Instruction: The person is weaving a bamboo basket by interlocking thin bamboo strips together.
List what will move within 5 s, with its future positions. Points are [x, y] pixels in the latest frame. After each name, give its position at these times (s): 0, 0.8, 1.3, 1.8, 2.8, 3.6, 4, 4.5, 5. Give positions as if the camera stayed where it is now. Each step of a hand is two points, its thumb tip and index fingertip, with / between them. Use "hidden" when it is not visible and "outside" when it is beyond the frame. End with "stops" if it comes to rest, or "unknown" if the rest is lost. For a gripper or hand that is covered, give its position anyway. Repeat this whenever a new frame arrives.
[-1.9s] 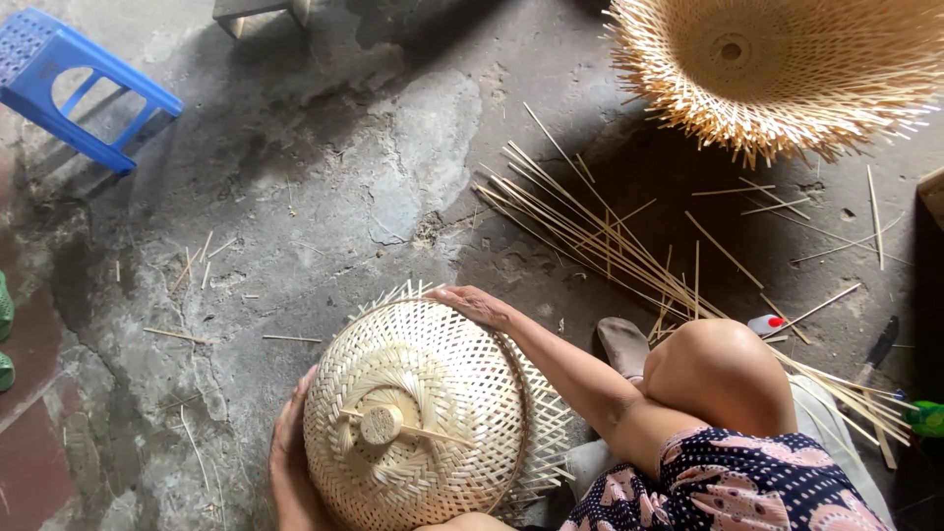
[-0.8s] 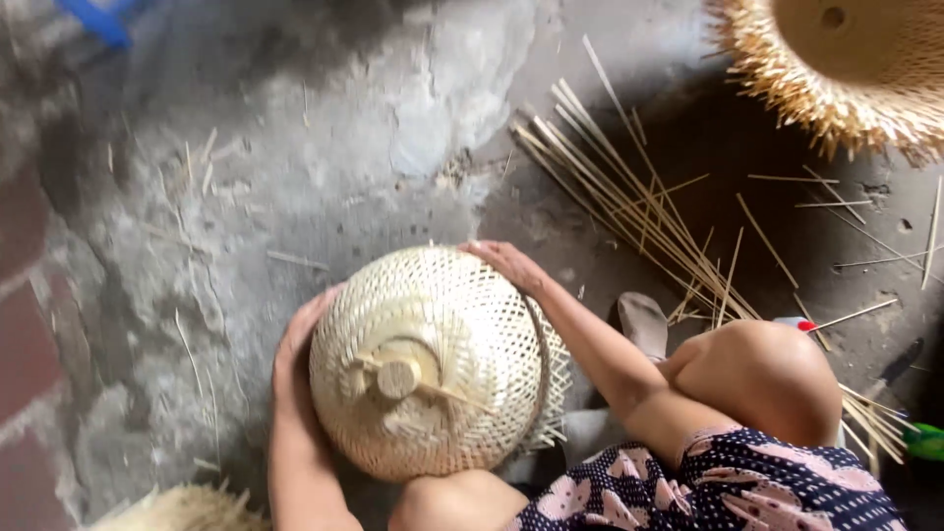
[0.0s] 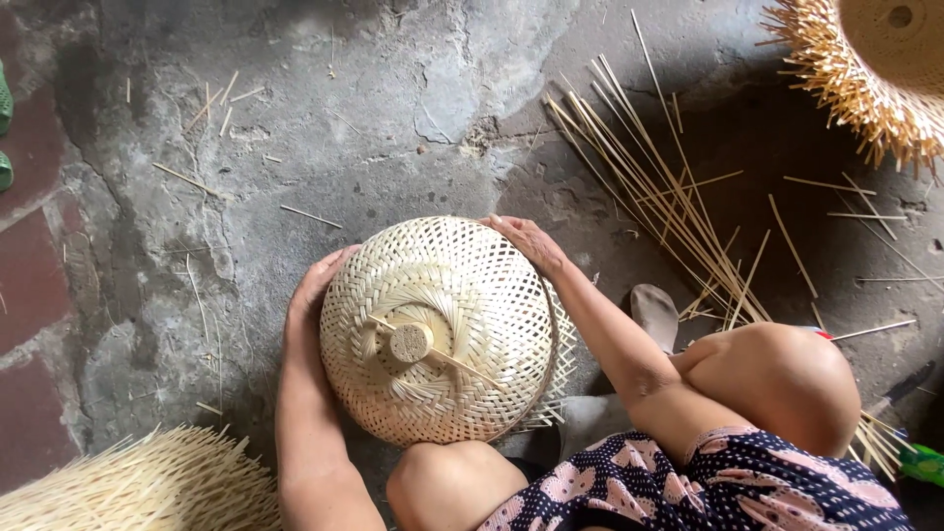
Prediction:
dome-shaped woven bamboo basket on a wooden mold: [440, 330] [435, 310] [425, 291] [420, 269] [411, 278] [402, 302] [419, 288] [393, 292] [389, 302]
left hand: [348, 251]/[360, 249] [312, 388]/[316, 377] [341, 376]/[340, 358] [377, 416]/[373, 401] [348, 451]/[307, 425] [373, 397]/[360, 380] [372, 386]/[358, 373] [348, 397]/[344, 375] [329, 400]/[330, 376]
right hand: [488, 217]/[475, 227] [503, 212]/[501, 208] [515, 218]/[507, 217] [519, 206]/[504, 210] [511, 215]/[495, 219] [498, 228]/[484, 219] [513, 215]/[501, 213] [482, 217]/[470, 209] [481, 219]/[471, 211]

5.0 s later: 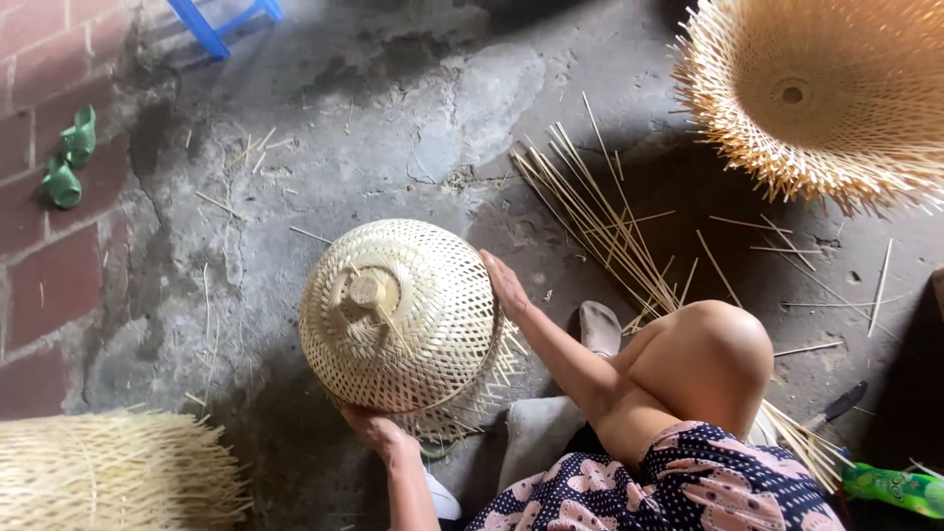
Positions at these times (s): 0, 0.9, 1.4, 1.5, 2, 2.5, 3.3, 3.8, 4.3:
dome-shaped woven bamboo basket on a wooden mold: [400, 322] [386, 292] [374, 256] [391, 314] [399, 315] [394, 324] [393, 325] [397, 323] [400, 313]
left hand: [335, 401]/[338, 387] [338, 394]/[346, 377] [334, 397]/[340, 373] [335, 401]/[341, 380] [351, 415]/[359, 400] [327, 429]/[330, 408] [347, 430]/[355, 421] [358, 428]/[360, 417] [375, 421]/[368, 416]
right hand: [488, 257]/[480, 252] [481, 235]/[466, 230] [469, 235]/[465, 215] [479, 247]/[465, 243] [484, 252]/[476, 248] [483, 265]/[479, 261] [480, 260]/[464, 258] stops

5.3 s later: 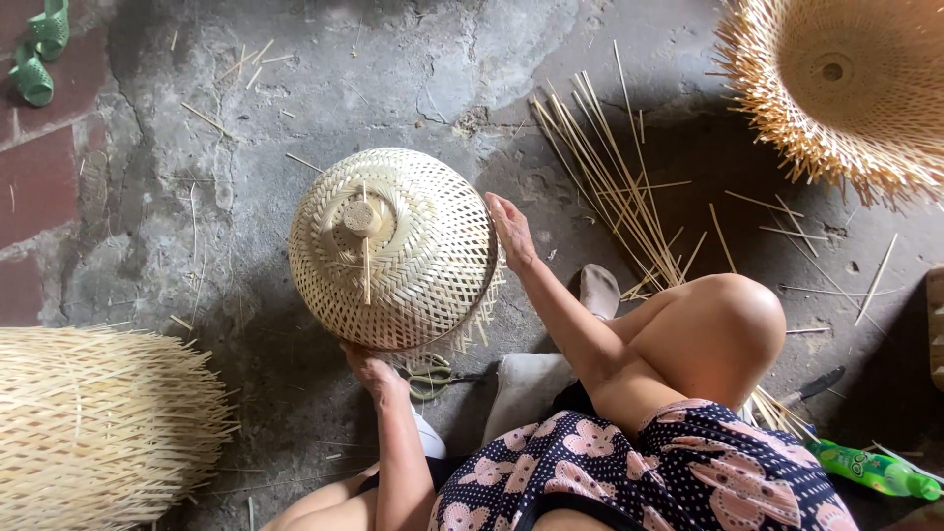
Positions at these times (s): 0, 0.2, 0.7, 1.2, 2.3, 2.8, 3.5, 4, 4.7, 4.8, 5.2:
left hand: [333, 353]/[336, 342] [333, 351]/[336, 344] [334, 348]/[340, 332] [333, 355]/[333, 347] [338, 327]/[305, 322] [307, 334]/[285, 330] [385, 294]/[368, 277] [433, 269]/[415, 236] [450, 277]/[409, 234] [450, 277]/[410, 233] [444, 268]/[407, 232]
right hand: [493, 199]/[485, 194] [489, 202]/[481, 197] [506, 164]/[514, 143] [472, 194]/[462, 181] [147, 530]/[36, 513] [332, 347]/[298, 350] [478, 235]/[482, 218] [478, 234]/[478, 219] [458, 250]/[475, 220] stops

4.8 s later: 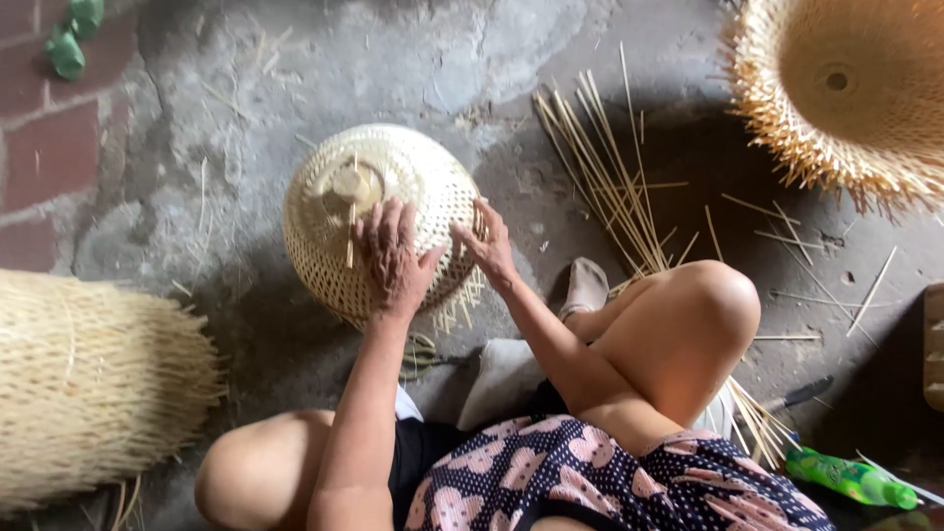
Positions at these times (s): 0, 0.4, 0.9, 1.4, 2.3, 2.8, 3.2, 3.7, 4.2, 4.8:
dome-shaped woven bamboo basket on a wooden mold: [382, 224] [380, 221] [381, 228] [379, 216] [391, 213] [393, 206] [390, 211] [390, 211] [390, 209] [397, 207]
left hand: [446, 249]/[409, 202] [440, 240]/[406, 201] [437, 236]/[407, 199] [423, 239]/[401, 205] [436, 229]/[431, 205] [439, 232]/[434, 208] [437, 233]/[432, 210] [434, 228]/[428, 204] [432, 226]/[427, 202] [439, 226]/[435, 205]
right hand: [454, 229]/[476, 202] [452, 229]/[476, 201] [454, 229]/[476, 198] [467, 221]/[485, 194] [473, 227]/[475, 218] [472, 229]/[472, 222] [469, 234]/[470, 225] [490, 221]/[493, 215] [482, 226]/[480, 218] [490, 228]/[487, 218]

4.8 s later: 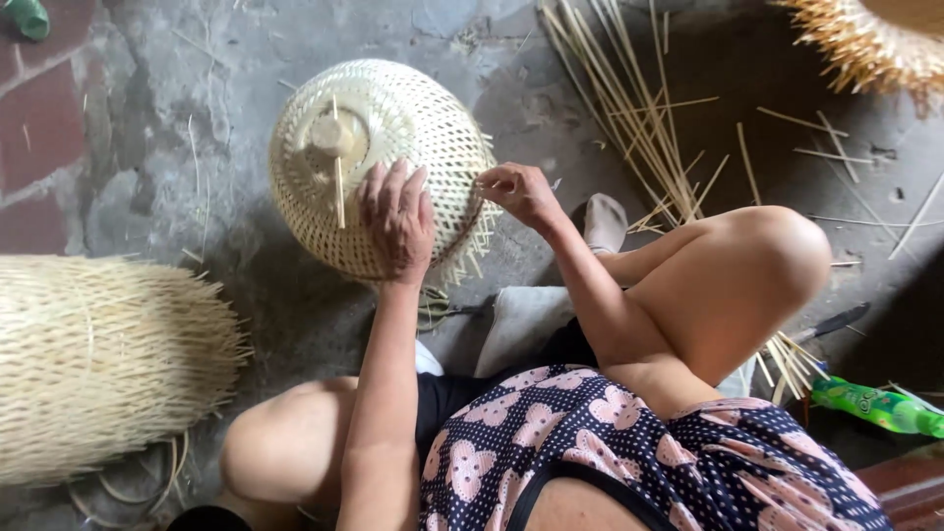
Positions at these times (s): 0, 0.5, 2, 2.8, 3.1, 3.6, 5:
dome-shaped woven bamboo basket on a wooden mold: [381, 173] [382, 189] [386, 183] [369, 196] [367, 190] [362, 191] [368, 197]
left hand: [426, 190]/[420, 168] [272, 254]/[256, 246] [322, 262]/[331, 238] [321, 262]/[325, 239] [326, 265]/[331, 256] [368, 248]/[363, 257] [366, 242]/[350, 245]
right hand: [482, 189]/[478, 178] [501, 142]/[501, 127] [407, 263]/[390, 231] [410, 253]/[403, 225] [388, 212]/[379, 199] [356, 200]/[345, 174] [364, 207]/[355, 179]

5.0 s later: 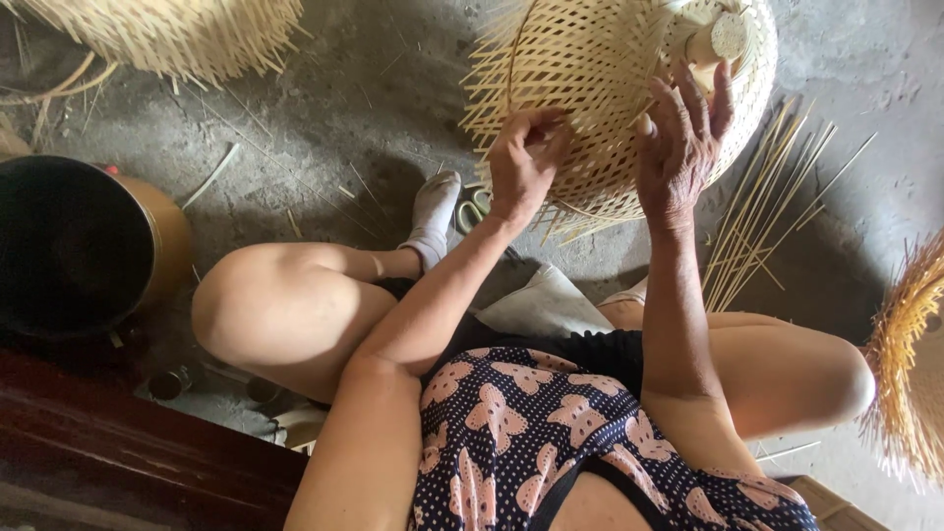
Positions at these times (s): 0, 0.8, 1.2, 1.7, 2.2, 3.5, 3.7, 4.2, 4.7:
dome-shaped woven bamboo basket on a wooden mold: [622, 100] [633, 121] [635, 133] [632, 137] [631, 139] [560, 159] [558, 159] [557, 155] [568, 147]
left hand: [567, 126]/[555, 113] [564, 157]/[553, 143] [557, 162]/[540, 151] [554, 165]/[536, 155] [550, 166]/[533, 155] [457, 139]/[476, 130] [458, 138]/[477, 127] [445, 154]/[445, 149] [447, 165]/[452, 159]
right hand: [639, 108]/[654, 79] [611, 146]/[622, 117] [610, 149]/[627, 116] [606, 150]/[623, 119] [605, 150]/[622, 118] [654, 209]/[634, 196] [653, 210]/[630, 199] [662, 205]/[639, 191] [670, 197]/[647, 180]

